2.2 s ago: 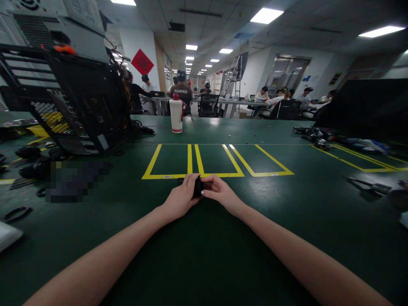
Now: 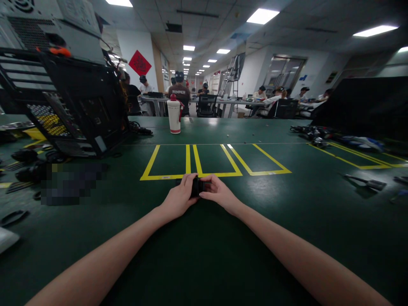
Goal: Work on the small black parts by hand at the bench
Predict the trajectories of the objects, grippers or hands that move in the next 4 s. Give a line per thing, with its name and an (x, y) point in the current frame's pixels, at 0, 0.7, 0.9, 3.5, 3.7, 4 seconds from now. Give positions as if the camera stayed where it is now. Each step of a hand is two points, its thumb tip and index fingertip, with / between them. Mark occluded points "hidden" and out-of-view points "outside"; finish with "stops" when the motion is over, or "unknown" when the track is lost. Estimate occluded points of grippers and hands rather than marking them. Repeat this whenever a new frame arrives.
small black cylindrical part: (195, 187) (188, 183) (188, 183) hidden (99, 257) (174, 195)
left hand: (197, 197)/(198, 176) (195, 192)/(191, 174) (195, 192)/(190, 173) unknown
right hand: (202, 195)/(202, 181) (207, 185)/(207, 177) (207, 192)/(208, 179) outside outside (220, 231)/(213, 226)

